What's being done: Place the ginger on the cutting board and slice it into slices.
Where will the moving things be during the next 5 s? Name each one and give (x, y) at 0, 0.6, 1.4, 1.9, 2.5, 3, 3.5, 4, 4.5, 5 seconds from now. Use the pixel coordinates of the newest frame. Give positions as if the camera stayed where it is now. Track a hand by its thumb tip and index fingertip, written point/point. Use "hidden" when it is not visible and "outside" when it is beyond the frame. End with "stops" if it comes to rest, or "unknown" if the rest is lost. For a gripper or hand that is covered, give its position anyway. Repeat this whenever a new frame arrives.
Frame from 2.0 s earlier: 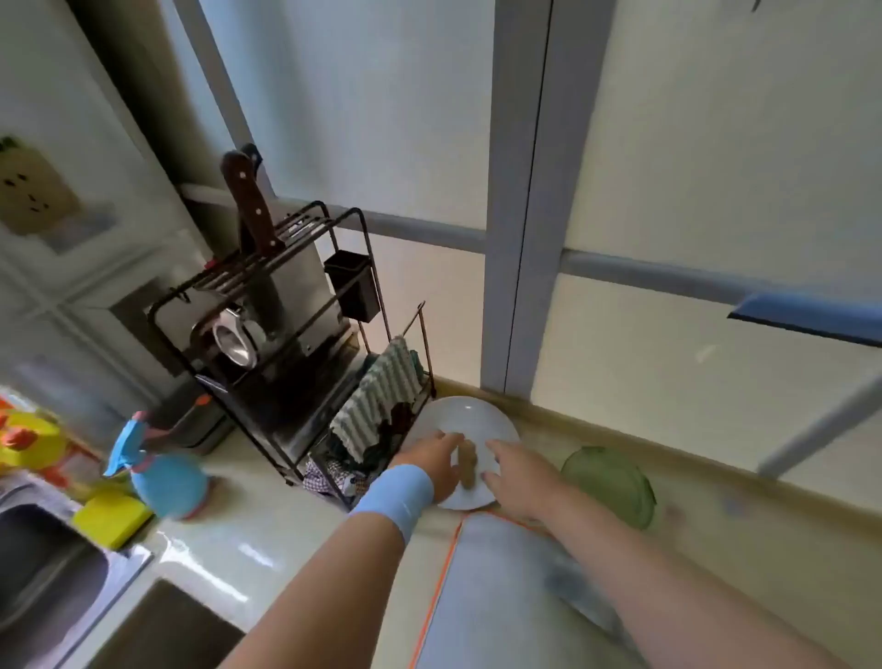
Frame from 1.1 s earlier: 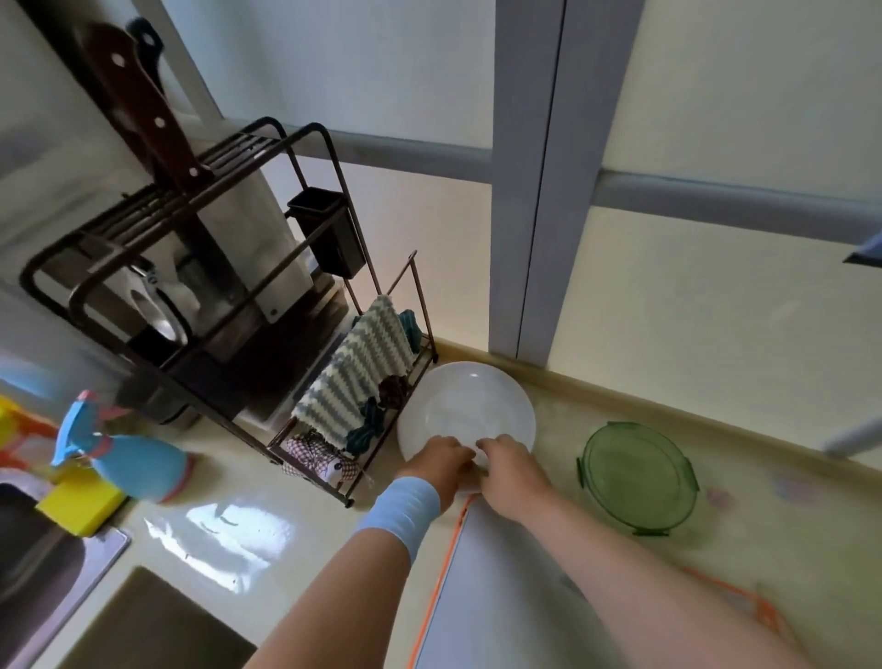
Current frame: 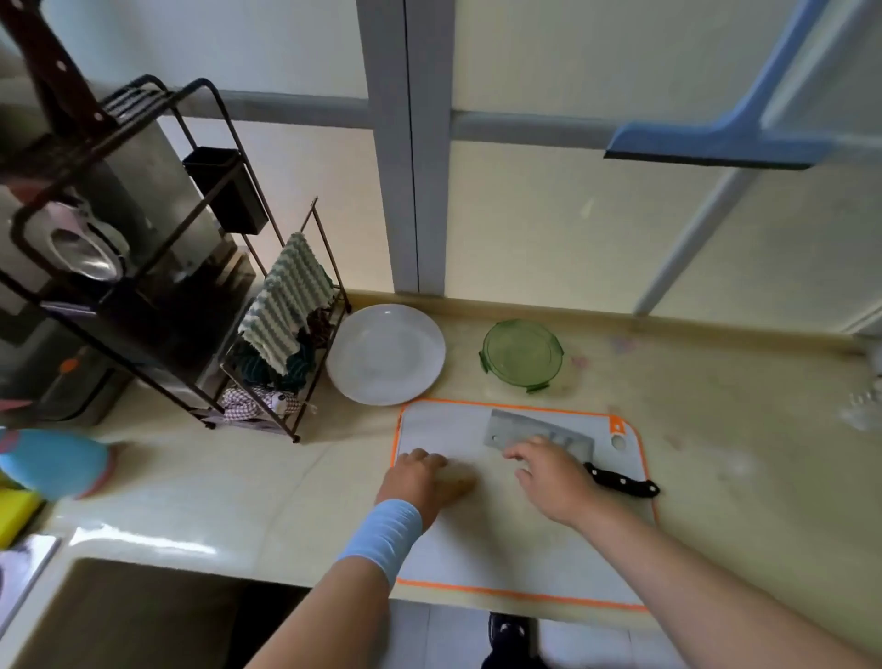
ginger root: (453, 488) (493, 483) (471, 474) (465, 461) (465, 460) (461, 458) (458, 462) (463, 462) (460, 462) (465, 478)
black-handled cleaver: (565, 447) (598, 437) (511, 440) (490, 423) (497, 406) (494, 393) (501, 401) (486, 392) (512, 358) (513, 347)
left hand: (464, 478)/(444, 458) (515, 471)/(485, 484) (464, 476)/(455, 484) (460, 468)/(449, 463) (468, 470)/(470, 467) (456, 471)/(457, 463) (454, 471)/(459, 463) (458, 466)/(466, 464) (453, 450)/(452, 440) (451, 423)/(453, 423)
right hand: (520, 468)/(505, 453) (584, 483)/(551, 451) (526, 470)/(519, 473) (519, 468)/(521, 476) (503, 455)/(496, 453) (501, 458)/(485, 442) (516, 465)/(498, 456) (488, 452)/(489, 454) (508, 418)/(512, 427) (511, 413)/(506, 414)

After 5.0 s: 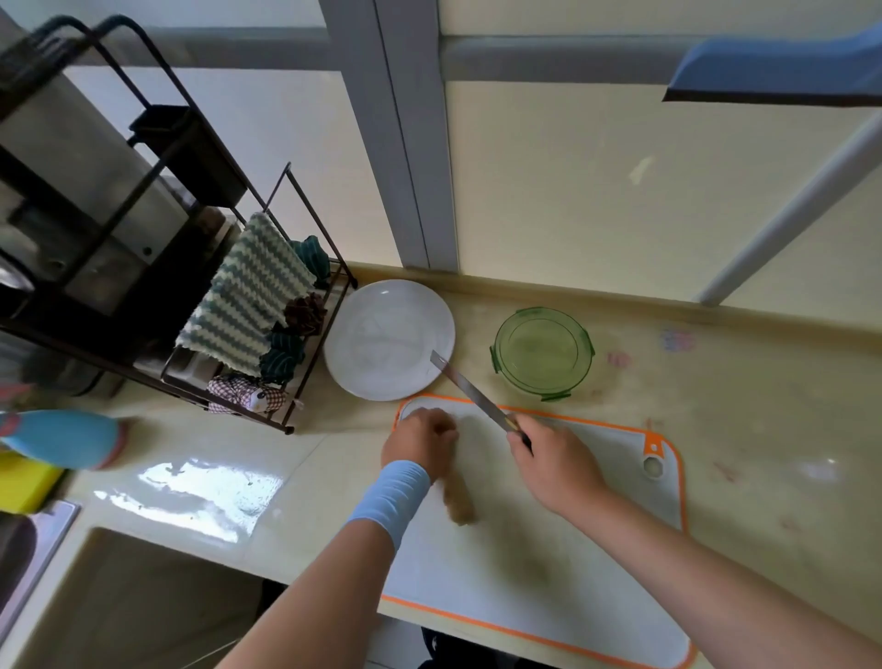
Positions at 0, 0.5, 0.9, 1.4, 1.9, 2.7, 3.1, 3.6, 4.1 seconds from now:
ginger root: (458, 498) (458, 498) (457, 501) (462, 516) (447, 508) stops
black-handled cleaver: (482, 400) (471, 421) (481, 439) (484, 471) (453, 491) (442, 494) (438, 504) (442, 502) (445, 499)
left hand: (448, 429)/(452, 429) (405, 436)/(423, 424) (442, 495)/(450, 486) (446, 524)/(465, 506) (436, 516)/(450, 513) (431, 519)/(443, 508) stops
right hand: (513, 431)/(509, 430) (500, 449)/(494, 438) (511, 473)/(506, 462) (517, 501)/(535, 521) (491, 521)/(507, 537) (484, 522)/(471, 502) (488, 545)/(473, 518) (499, 548)/(487, 539) (504, 546)/(494, 545)

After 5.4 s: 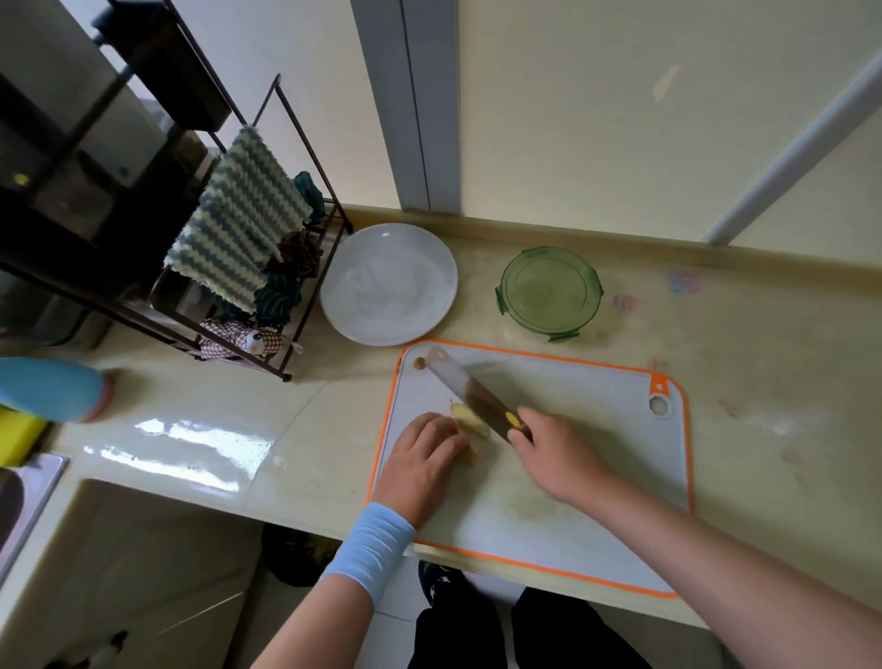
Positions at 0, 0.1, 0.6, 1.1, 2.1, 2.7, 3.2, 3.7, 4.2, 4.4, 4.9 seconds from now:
black-handled cleaver: (478, 396) (490, 383) (493, 374) (485, 368) (484, 375) (489, 412) (480, 428) (462, 427) (480, 419) (464, 434) (451, 453)
long ginger slice with skin: (469, 418) (469, 418) (469, 420) (472, 417) (426, 376) stops
left hand: (448, 452)/(461, 440) (455, 444)/(468, 432) (448, 416)/(462, 397) (463, 414)/(466, 409) (412, 396)/(431, 378) (496, 453)/(450, 472) (478, 451)/(466, 452) (479, 455)/(480, 457) (444, 464)/(463, 457) (439, 469)/(456, 463) (443, 465)/(455, 469)
right hand: (514, 430)/(526, 440) (523, 417)/(536, 429) (524, 408)/(522, 406) (516, 399)/(515, 404) (516, 410)/(513, 408) (527, 447)/(537, 457) (529, 454)/(533, 466) (511, 451)/(500, 441) (524, 441)/(525, 448) (508, 454)/(506, 457) (503, 482)/(482, 456)

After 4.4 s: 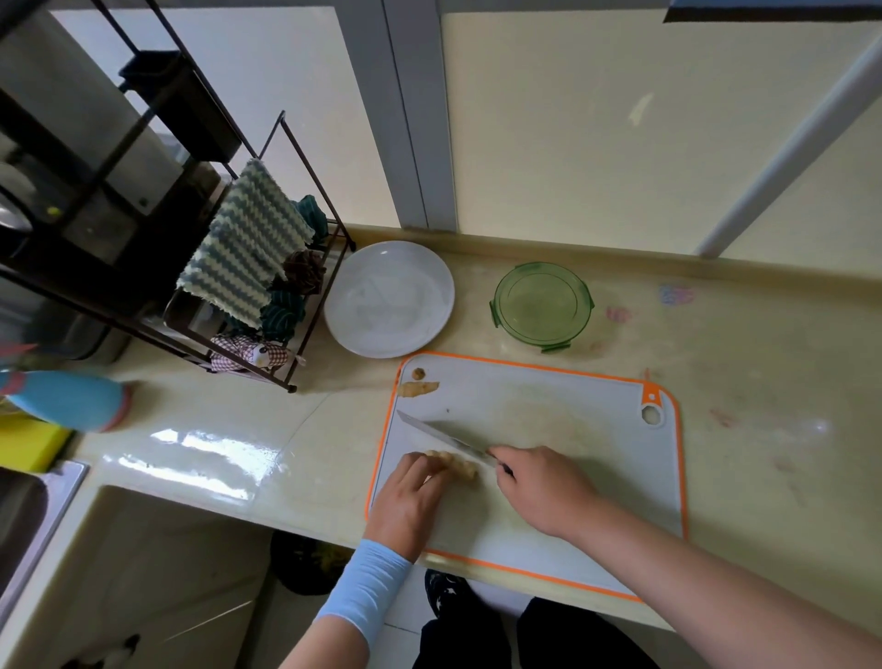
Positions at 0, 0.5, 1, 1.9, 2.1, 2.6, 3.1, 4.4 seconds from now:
black-handled cleaver: (458, 443) (445, 461) (450, 460) (445, 451) (441, 447) (464, 405) (495, 380) (474, 424)
left hand: (434, 476)/(451, 471) (438, 473)/(450, 476) (438, 473)/(452, 473) (438, 471)/(452, 469) (438, 472)/(452, 468) (445, 465)/(452, 463) (479, 445)/(476, 433) (434, 458)/(412, 488)
right hand: (499, 462)/(498, 465) (494, 489)/(475, 464) (506, 489)/(491, 473) (496, 478)/(498, 479) (483, 469)/(488, 470) (505, 429)/(520, 435) (519, 406)/(530, 404) (502, 450)/(513, 454)

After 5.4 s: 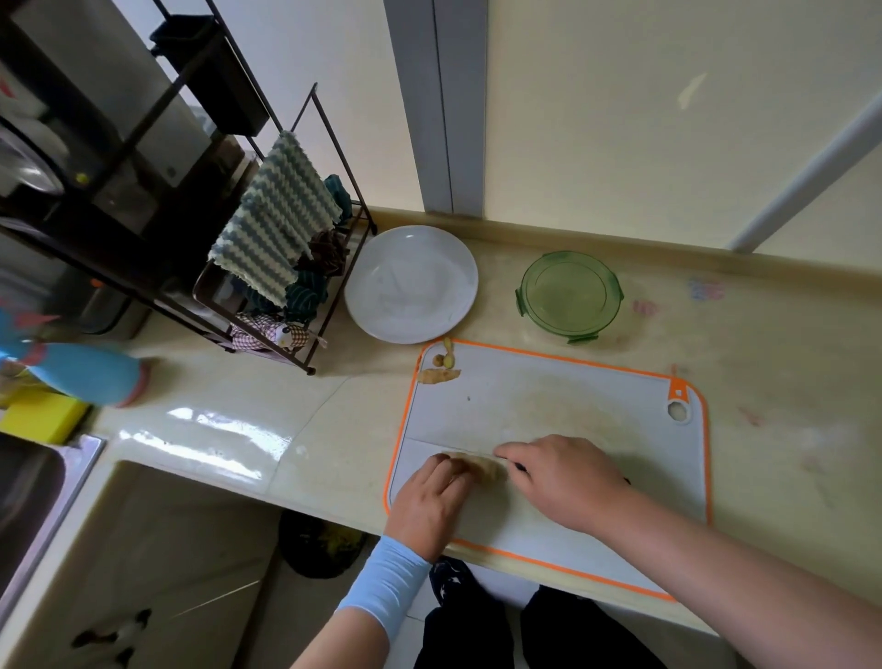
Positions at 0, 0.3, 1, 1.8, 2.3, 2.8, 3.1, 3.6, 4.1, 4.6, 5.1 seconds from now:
black-handled cleaver: (466, 454) (455, 456) (461, 453) (443, 442) (481, 396) (511, 363) (512, 365) (489, 403) (495, 376) (511, 376) (506, 368)
left hand: (461, 484)/(475, 473) (457, 483)/(475, 472) (458, 484)/(475, 469) (462, 481)/(472, 471) (445, 451)/(453, 442) (505, 434)/(498, 414) (453, 376)/(451, 371) (422, 360)/(429, 356) (415, 387)/(434, 365) (434, 377)/(434, 372) (424, 369)/(430, 358)
right hand: (512, 460)/(497, 451) (510, 469)/(490, 454) (511, 461)/(499, 462) (488, 452)/(493, 454) (521, 417)/(521, 405) (547, 395)/(554, 410) (544, 396)/(555, 403) (533, 419)/(538, 410) (532, 390)/(550, 397) (552, 390)/(570, 400) (540, 393)/(556, 401)

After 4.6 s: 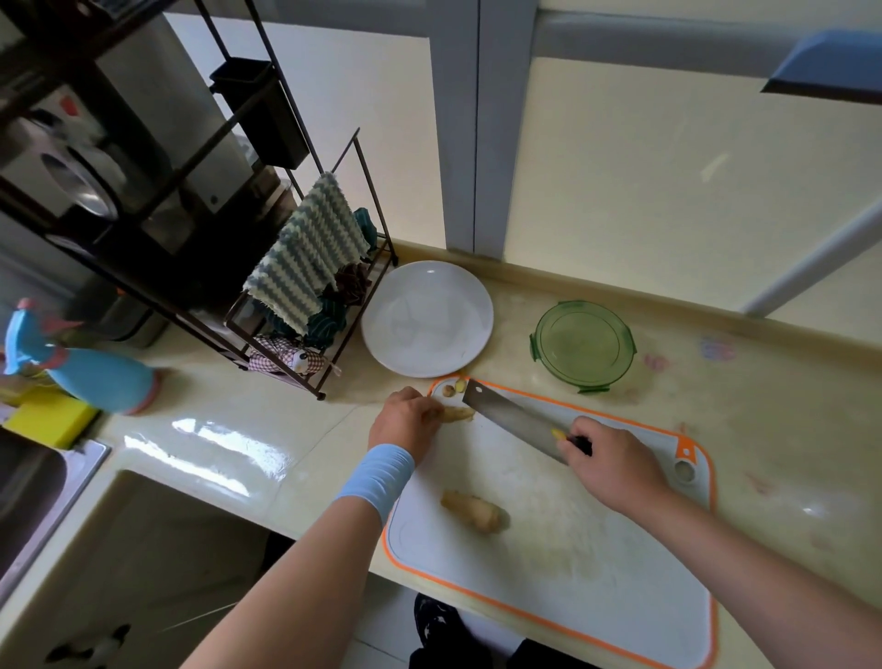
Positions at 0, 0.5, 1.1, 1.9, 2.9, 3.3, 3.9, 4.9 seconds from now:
ginger root: (474, 510) (474, 510) (477, 512) (496, 485) (499, 506) (502, 495) (504, 484) (503, 480)
black-handled cleaver: (521, 421) (517, 412) (499, 444) (527, 461) (540, 452) (532, 458) (507, 467) (507, 466)
left hand: (443, 414)/(443, 408) (434, 405)/(440, 394) (456, 502)/(468, 488) (505, 486)/(486, 468) (487, 517)/(511, 510) (512, 490)/(492, 489) (498, 502)/(506, 497) (502, 499)/(504, 498)
right hand: (561, 439)/(578, 451) (549, 441)/(564, 451) (538, 462)/(554, 473) (561, 491)/(575, 503) (574, 487)/(584, 494) (569, 494)/(575, 493) (557, 512)/(542, 492) (559, 494)/(561, 500)

